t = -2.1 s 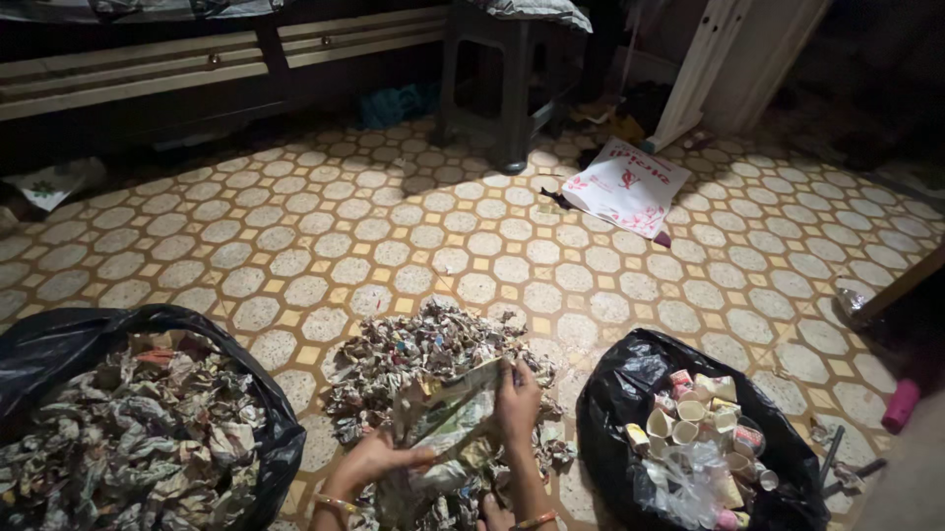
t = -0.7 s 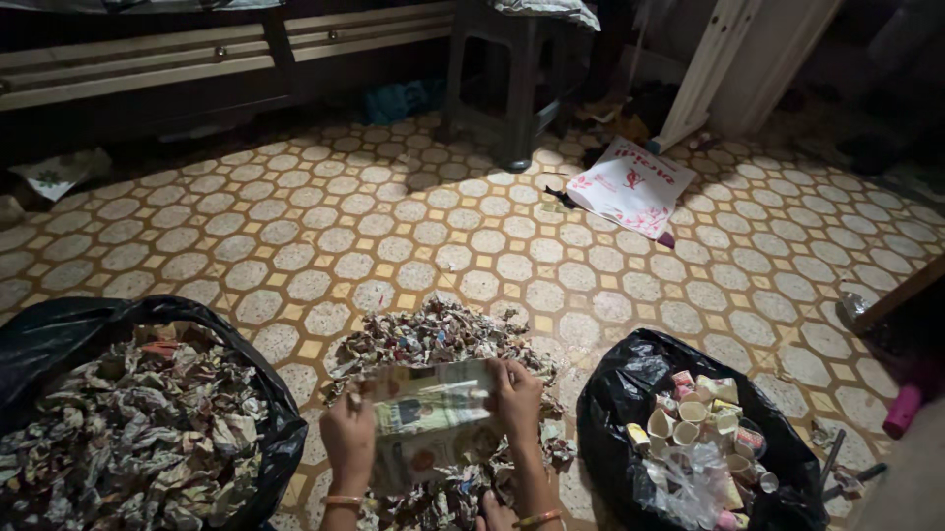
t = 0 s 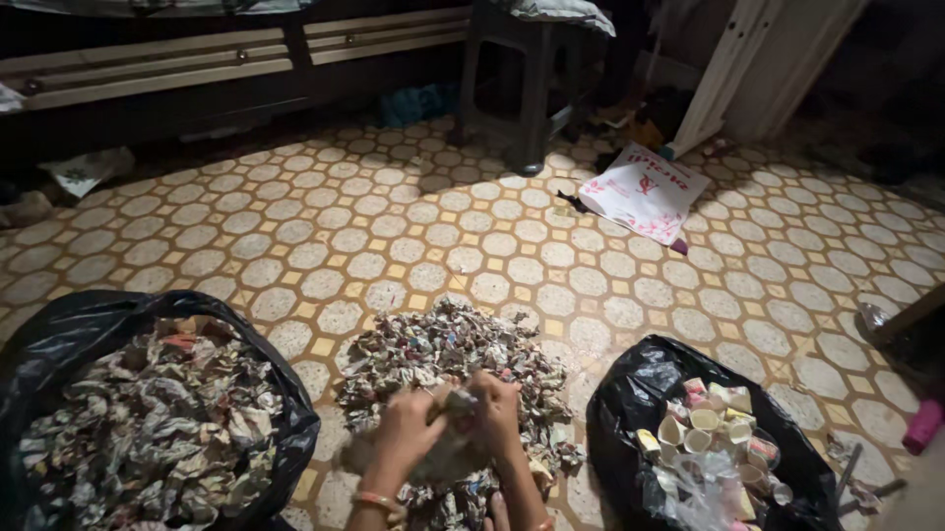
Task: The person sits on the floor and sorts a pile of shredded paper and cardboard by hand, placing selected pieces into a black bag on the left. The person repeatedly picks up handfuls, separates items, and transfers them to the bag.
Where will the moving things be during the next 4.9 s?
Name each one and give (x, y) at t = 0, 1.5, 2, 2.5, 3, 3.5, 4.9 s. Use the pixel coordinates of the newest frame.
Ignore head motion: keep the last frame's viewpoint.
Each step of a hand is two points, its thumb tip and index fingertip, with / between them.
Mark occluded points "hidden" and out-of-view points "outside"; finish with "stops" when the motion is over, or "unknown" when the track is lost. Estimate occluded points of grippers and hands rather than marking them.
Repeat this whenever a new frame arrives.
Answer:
printed newspaper sheet: (440, 440) (418, 437) (420, 446) (419, 447) (395, 423) (423, 417) (451, 394)
left hand: (446, 406)/(440, 380) (405, 405)/(413, 391) (396, 399)/(391, 387) (388, 397)/(387, 388) (323, 391)/(316, 368) (388, 415)/(402, 402) (436, 386)/(434, 339)
right hand: (480, 374)/(468, 391) (506, 360)/(495, 375) (457, 372)/(442, 387) (475, 371)/(467, 379) (514, 356)/(499, 371) (425, 403)/(416, 380) (470, 398)/(452, 358)

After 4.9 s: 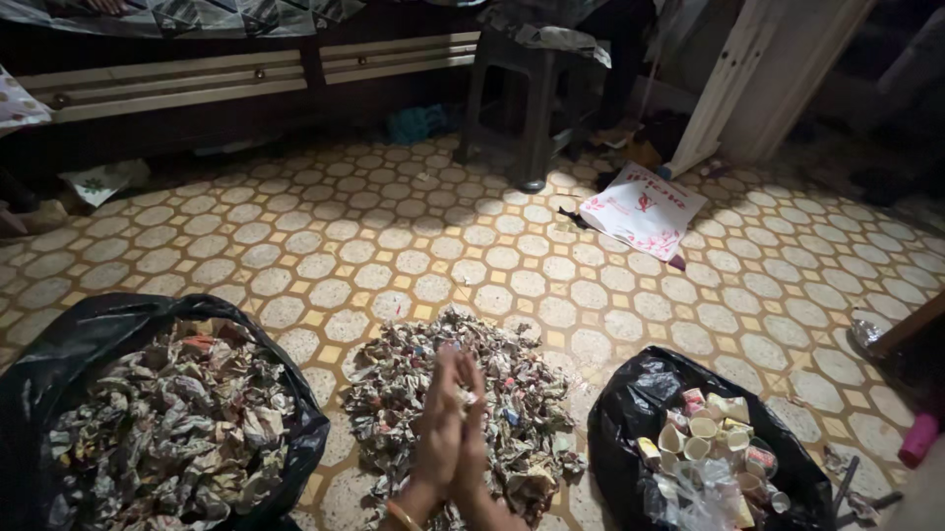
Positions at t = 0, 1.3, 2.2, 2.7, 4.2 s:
printed newspaper sheet: (462, 398) (329, 448) (187, 423) (174, 431) hidden
left hand: (448, 389)/(446, 344) (311, 419)/(337, 435) (217, 409)/(178, 375) (210, 406)/(166, 368) (469, 493)/(470, 460)
right hand: (480, 402)/(462, 363) (455, 406)/(418, 392) (475, 387)/(449, 378) (526, 364)/(503, 350) (513, 442)/(533, 420)

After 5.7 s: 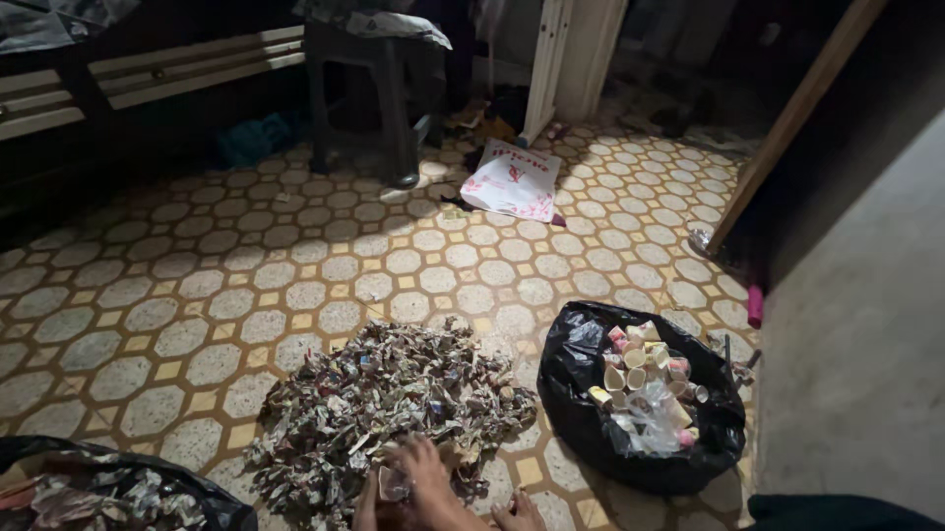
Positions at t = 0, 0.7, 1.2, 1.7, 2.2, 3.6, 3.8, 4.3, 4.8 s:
small paper cup: (393, 482) (367, 513) (368, 510) (378, 480) (594, 351) hidden hidden hidden hidden
crumpled newspaper scrap: hidden hidden hidden hidden hidden hidden (356, 354) (364, 399) (370, 445)
left hand: (370, 456)/(392, 448) (353, 459)/(379, 458) (355, 449)/(385, 451) (346, 452)/(377, 447) (397, 457)/(407, 446) (292, 451)/(309, 445) (289, 447)/(305, 439) (310, 446)/(328, 441) (368, 449)/(353, 425)
right hand: (404, 516)/(389, 456) (402, 487)/(405, 450) outside/(374, 512) (387, 498)/(383, 499) (580, 349)/(590, 345) (337, 366)/(338, 359) (345, 364)/(345, 356) (363, 384)/(364, 379) (393, 438)/(389, 431)

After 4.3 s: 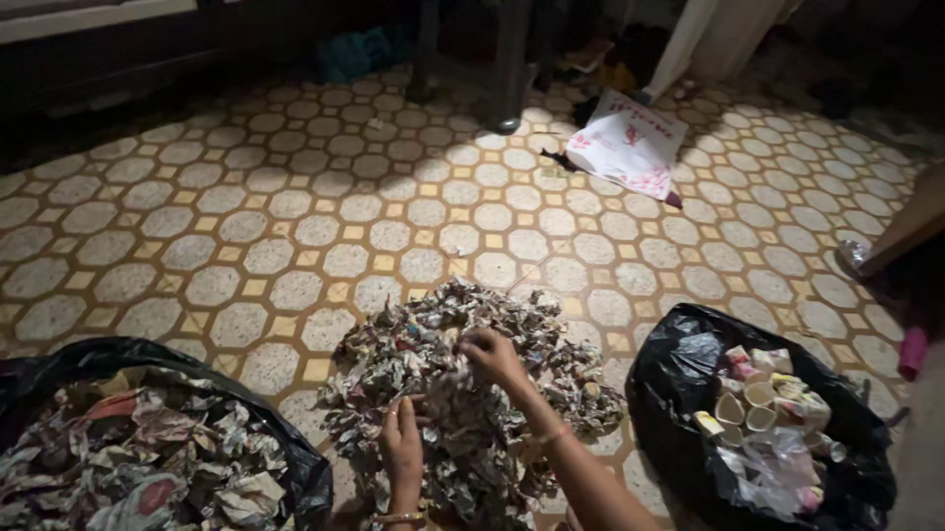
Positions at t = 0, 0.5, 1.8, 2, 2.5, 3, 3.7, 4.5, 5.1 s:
crumpled newspaper scrap: (459, 361) (471, 419) (499, 440) (496, 455) (489, 441) (444, 501) hidden hidden hidden
left hand: (405, 401)/(420, 398) (470, 424)/(454, 393) (473, 448)/(473, 436) (500, 461)/(493, 440) (462, 442)/(462, 435) (430, 445)/(452, 454) (385, 472)/(400, 422) (379, 449)/(402, 422) (405, 446)/(429, 430)
right hand: (461, 347)/(462, 340) (496, 418)/(491, 408) (535, 434)/(530, 429) (503, 457)/(500, 452) (526, 435)/(523, 433) (460, 506)/(452, 486) (582, 526)/(580, 516) (344, 521)/(332, 443) (541, 409)/(535, 393)

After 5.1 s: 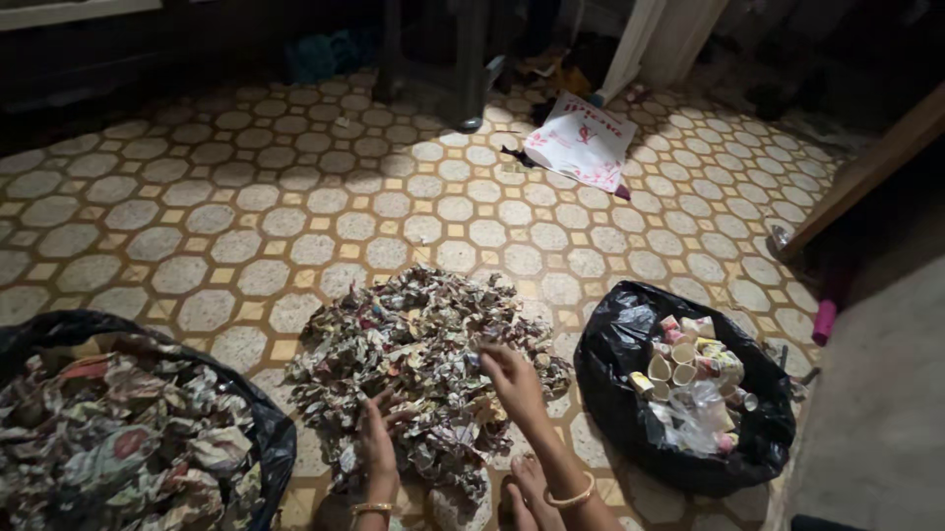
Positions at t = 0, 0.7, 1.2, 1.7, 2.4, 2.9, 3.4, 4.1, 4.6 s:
crumpled newspaper wad: hidden (432, 405) (401, 436) hidden hidden hidden (450, 462) (443, 460) (446, 445)
left hand: (364, 403)/(388, 392) (406, 403)/(414, 389) (411, 417)/(424, 390) (424, 411)/(430, 392) (459, 404)/(462, 380) (419, 407)/(421, 388) (434, 423)/(440, 411) (420, 410)/(438, 408) (419, 414)/(446, 426)
right hand: (480, 357)/(476, 346) (448, 416)/(449, 396) (484, 470)/(494, 435) (500, 472)/(499, 446) (483, 444)/(498, 409) (429, 382)/(452, 353) (483, 371)/(402, 432) (480, 372)/(421, 409) (481, 353)/(426, 380)

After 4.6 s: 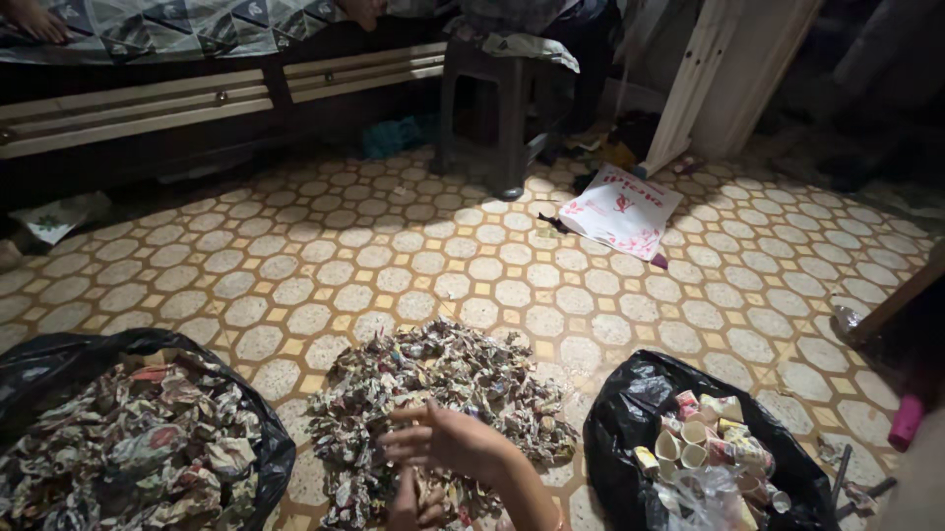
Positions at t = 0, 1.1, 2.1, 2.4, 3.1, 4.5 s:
small whitish paper piece: hidden hidden hidden hidden (552, 417) (407, 447)
left hand: (408, 459)/(431, 476) (402, 468)/(424, 476) (212, 433)/(198, 415) (351, 473)/(350, 457) (397, 438)/(402, 427) (400, 451)/(405, 453)
right hand: (434, 395)/(388, 416) (462, 378)/(417, 375) (544, 387)/(459, 406) (492, 333)/(443, 322) (544, 411)/(558, 403) (414, 447)/(414, 443)

